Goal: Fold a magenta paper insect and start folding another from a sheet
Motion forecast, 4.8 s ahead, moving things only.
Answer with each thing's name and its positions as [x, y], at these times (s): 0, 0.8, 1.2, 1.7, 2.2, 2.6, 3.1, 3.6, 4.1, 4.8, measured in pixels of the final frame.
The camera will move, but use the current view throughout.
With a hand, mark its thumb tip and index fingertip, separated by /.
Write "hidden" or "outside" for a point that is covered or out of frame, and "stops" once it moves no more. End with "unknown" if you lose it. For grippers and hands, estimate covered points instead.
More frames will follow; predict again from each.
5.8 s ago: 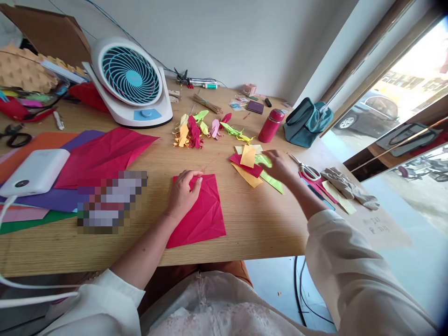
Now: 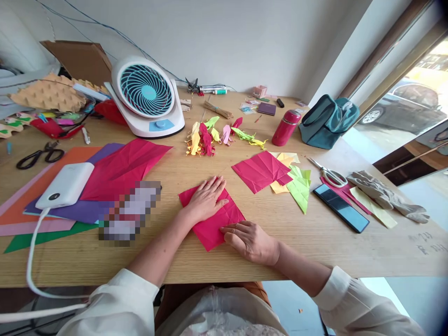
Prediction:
creased magenta paper sheet: [212, 214] [212, 223] [213, 220] [211, 222] [212, 220] [212, 219] [212, 219] [210, 217] [211, 207] [210, 198]
left hand: [227, 200]/[225, 182] [220, 193]/[221, 179] [205, 180]/[211, 175] [211, 183]/[218, 178] [215, 177]/[216, 180] [208, 169]/[207, 171] [216, 175]/[217, 176] [209, 170]/[214, 172] [219, 187]/[218, 185] [192, 212]/[210, 202]
right hand: [231, 241]/[225, 241] [226, 252]/[223, 244] [230, 246]/[227, 247] [228, 249]/[226, 251] [228, 249]/[226, 250] [226, 247]/[225, 249] [226, 247]/[225, 248] [226, 245]/[224, 247] [238, 217]/[233, 220] [244, 214]/[237, 215]

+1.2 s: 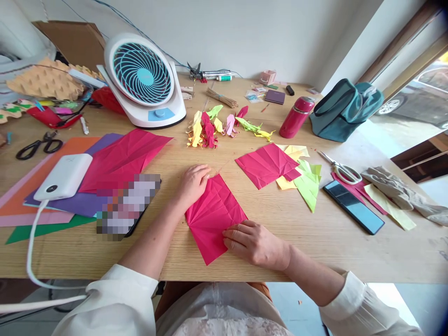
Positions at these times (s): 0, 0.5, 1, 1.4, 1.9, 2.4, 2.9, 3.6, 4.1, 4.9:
creased magenta paper sheet: [214, 217] [212, 219] [213, 218] [213, 216] [213, 216] [211, 214] [211, 205] [211, 194] stops
left hand: [207, 174]/[213, 169] [213, 178]/[220, 173] [217, 171]/[218, 174] [210, 163]/[209, 164] [218, 169]/[219, 170] [211, 163]/[216, 166] [220, 182]/[220, 180] [192, 207]/[211, 197] [187, 205]/[206, 198] [202, 208]/[213, 202]
right hand: [231, 245]/[228, 246] [229, 248]/[227, 250] [229, 248]/[226, 248] [227, 246]/[226, 247] [226, 246]/[226, 247] [227, 244]/[225, 246] [240, 215]/[235, 217] [246, 212]/[239, 213] [244, 211]/[241, 211] [251, 202]/[247, 199]

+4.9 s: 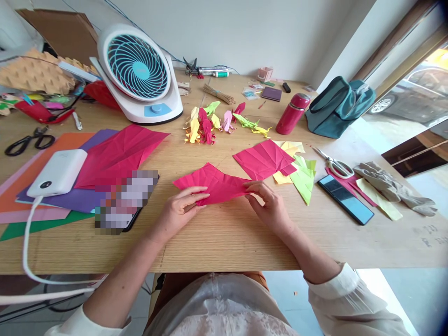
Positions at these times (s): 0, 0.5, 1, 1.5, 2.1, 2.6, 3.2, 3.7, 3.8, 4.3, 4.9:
creased magenta paper sheet: [213, 186] [215, 181] [212, 177] [218, 190] [217, 198] [226, 202] stops
left hand: [201, 202]/[211, 196] [197, 198]/[205, 194] [191, 192]/[197, 187] [193, 200]/[190, 208] [229, 198]/[227, 180] [228, 200]/[227, 181] [215, 194]/[206, 177] [211, 193]/[207, 175] [214, 195]/[215, 177] [213, 199]/[208, 180] [233, 215]/[234, 194]
right hand: [249, 195]/[245, 193] [249, 195]/[246, 195] [250, 192]/[246, 192] [260, 187]/[251, 184] [233, 207]/[229, 203] [220, 193]/[221, 178] [230, 190]/[238, 174] [220, 198]/[223, 178] [214, 204]/[215, 184] [235, 197]/[242, 179] [234, 208]/[234, 189]

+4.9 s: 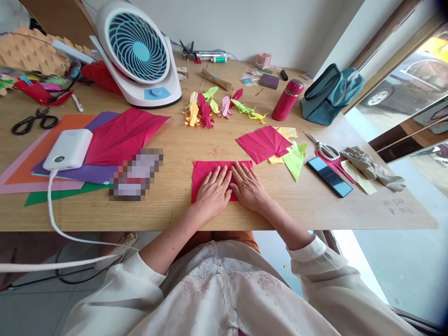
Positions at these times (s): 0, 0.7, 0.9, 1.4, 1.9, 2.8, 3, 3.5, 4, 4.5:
creased magenta paper sheet: [223, 182] [222, 182] [225, 183] [223, 181] [221, 180] [215, 200] [217, 210] [211, 203] [212, 201] [211, 199]
left hand: [230, 191]/[231, 173] [202, 191]/[197, 173] [211, 189]/[208, 170] [220, 182]/[219, 166] [200, 168]/[198, 156] [233, 247]/[238, 213] [224, 237]/[237, 224] [219, 227]/[227, 218] [188, 225]/[202, 219] [221, 218]/[217, 220]
right hand: [231, 185]/[231, 169] [241, 190]/[247, 174] [241, 196]/[248, 177] [235, 208]/[237, 184] [247, 207]/[244, 186] [240, 249]/[233, 216] [249, 236]/[234, 228] [253, 209]/[248, 211] [254, 207]/[252, 211] [252, 205]/[251, 209]

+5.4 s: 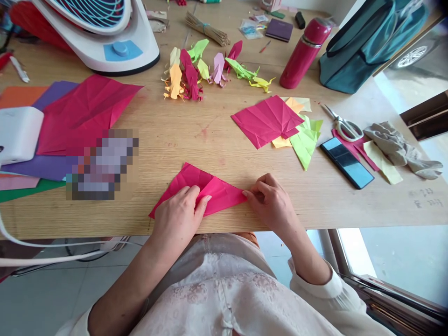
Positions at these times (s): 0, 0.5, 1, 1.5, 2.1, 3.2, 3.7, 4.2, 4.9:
creased magenta paper sheet: [200, 191] [201, 190] [202, 191] [200, 192] [196, 191] [185, 193] [185, 191] [195, 182] [197, 180]
left hand: [205, 195]/[197, 206] [199, 190]/[195, 199] [200, 192]/[196, 199] [199, 191]/[196, 197] [194, 187]/[195, 169] [223, 170]/[212, 171] [222, 163]/[209, 169] [219, 153]/[212, 160] [217, 152]/[210, 156]
right hand: [246, 191]/[254, 200] [249, 189]/[258, 199] [255, 194]/[256, 196] [247, 194]/[249, 201] [233, 187]/[239, 194] [231, 164]/[235, 167] [233, 159]/[238, 165] [235, 146]/[236, 138] [238, 141]/[242, 151]

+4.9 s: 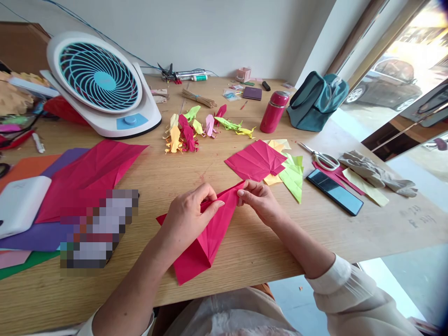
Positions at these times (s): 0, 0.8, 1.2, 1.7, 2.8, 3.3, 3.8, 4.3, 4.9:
creased magenta paper sheet: [202, 233] [198, 232] [198, 227] [201, 208] [191, 228] [190, 232] [187, 232] [189, 231] [192, 232]
left hand: [218, 201]/[212, 206] [219, 205]/[218, 207] [219, 201]/[216, 206] [223, 196]/[224, 202] [223, 196]/[226, 204] [224, 197]/[225, 206] [221, 198]/[223, 207] [220, 199]/[226, 204] [225, 197]/[229, 204]
right hand: [236, 191]/[240, 197] [232, 201]/[235, 203] [234, 199]/[238, 204] [232, 199]/[235, 201] [229, 201]/[233, 202] [231, 198]/[234, 200] [232, 196]/[235, 199] stops

